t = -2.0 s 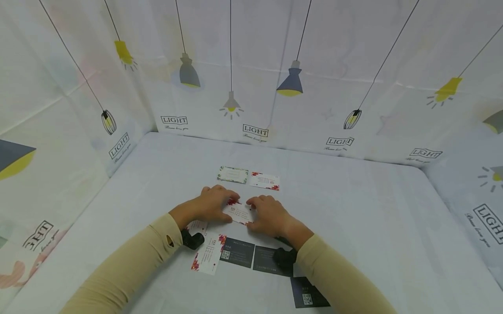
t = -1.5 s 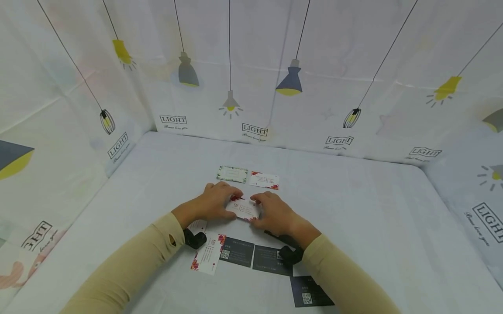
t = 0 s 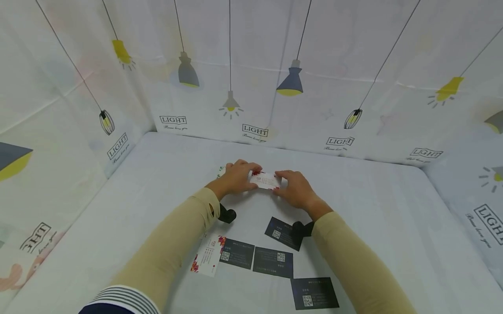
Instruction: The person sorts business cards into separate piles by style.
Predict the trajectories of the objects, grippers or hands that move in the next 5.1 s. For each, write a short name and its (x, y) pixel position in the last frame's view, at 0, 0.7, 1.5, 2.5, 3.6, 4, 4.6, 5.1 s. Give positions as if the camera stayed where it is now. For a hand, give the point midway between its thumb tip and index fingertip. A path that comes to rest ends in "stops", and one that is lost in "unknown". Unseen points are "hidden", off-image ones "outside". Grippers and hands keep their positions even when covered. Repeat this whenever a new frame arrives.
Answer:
right hand: (280, 180) (281, 180) (280, 179) (279, 179) (280, 179) (281, 179) (277, 196) (269, 211)

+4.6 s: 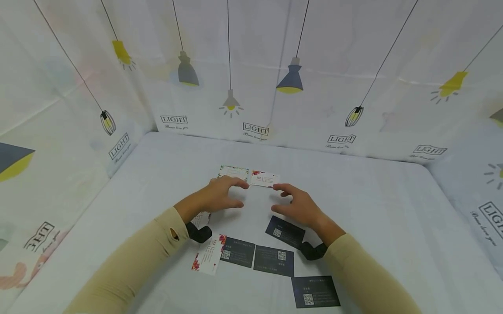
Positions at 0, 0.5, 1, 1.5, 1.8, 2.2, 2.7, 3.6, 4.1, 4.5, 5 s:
white business card with red flowers: (209, 254) (209, 254) (209, 253) (211, 248) (214, 239) (218, 235) (226, 239) (232, 250) (236, 243) stops
left hand: (252, 194) (237, 215) (225, 239) (224, 240) (225, 233) (229, 229) (229, 234) stops
right hand: (277, 195) (269, 210) (264, 218) (260, 222) (259, 222) (258, 223) (256, 225) (252, 229) (248, 239) (249, 243) (250, 243)

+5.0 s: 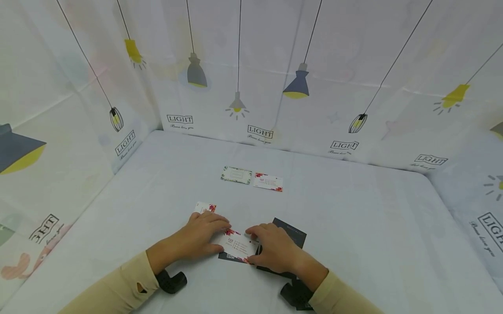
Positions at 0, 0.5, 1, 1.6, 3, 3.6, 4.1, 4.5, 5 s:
white business card with red flowers: (238, 245) (238, 246) (238, 243) (240, 233) (270, 188) (270, 183) stops
left hand: (234, 237) (236, 240) (235, 237) (238, 228) (267, 186) (267, 180) stops
right hand: (252, 244) (251, 244) (251, 242) (256, 230) (286, 190) (286, 183) stops

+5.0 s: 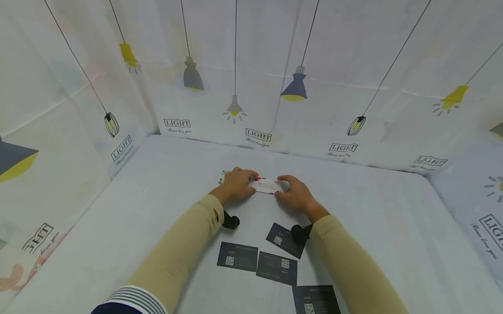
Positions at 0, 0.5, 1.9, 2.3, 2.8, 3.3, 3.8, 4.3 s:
white business card with red flowers: (199, 220) (199, 220) (199, 220) (197, 229) (198, 232) (202, 231) (205, 231) (212, 221)
left hand: (263, 182) (253, 188) (205, 222) (203, 223) (203, 223) (203, 221) (208, 224) (211, 216)
right hand: (282, 184) (281, 191) (225, 215) (215, 217) (216, 218) (220, 215) (222, 216) (228, 212)

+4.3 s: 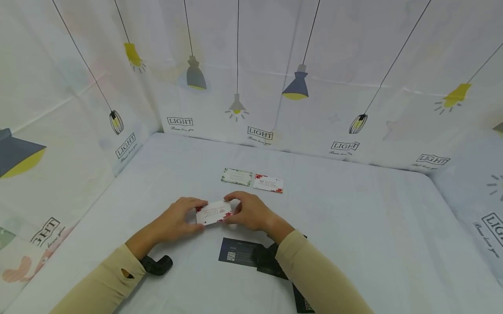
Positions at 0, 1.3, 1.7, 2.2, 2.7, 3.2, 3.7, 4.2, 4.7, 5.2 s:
white business card with red flowers: (214, 213) (258, 192) (266, 185) (269, 183) stops
left hand: (213, 213) (253, 189) (261, 184) (266, 180) (265, 180) (265, 180) (265, 180) (265, 180) (269, 180) (279, 198)
right hand: (230, 209) (277, 193) (285, 187) (287, 185) (285, 184) (285, 185) (285, 184) (286, 184) (287, 184) (290, 192)

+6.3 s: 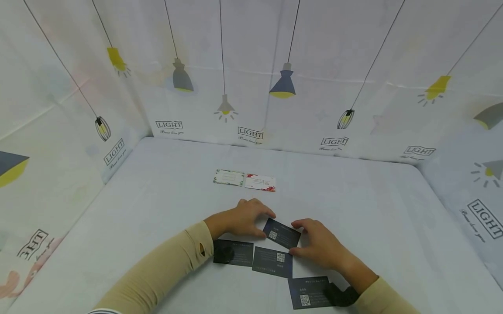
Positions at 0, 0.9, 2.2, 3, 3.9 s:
black business card with QR code: (281, 234) (282, 233) (293, 207) (294, 190) (293, 188)
left hand: (277, 226) (276, 225) (284, 203) (287, 188) (288, 185)
right hand: (295, 235) (297, 233) (309, 208) (310, 190) (309, 186)

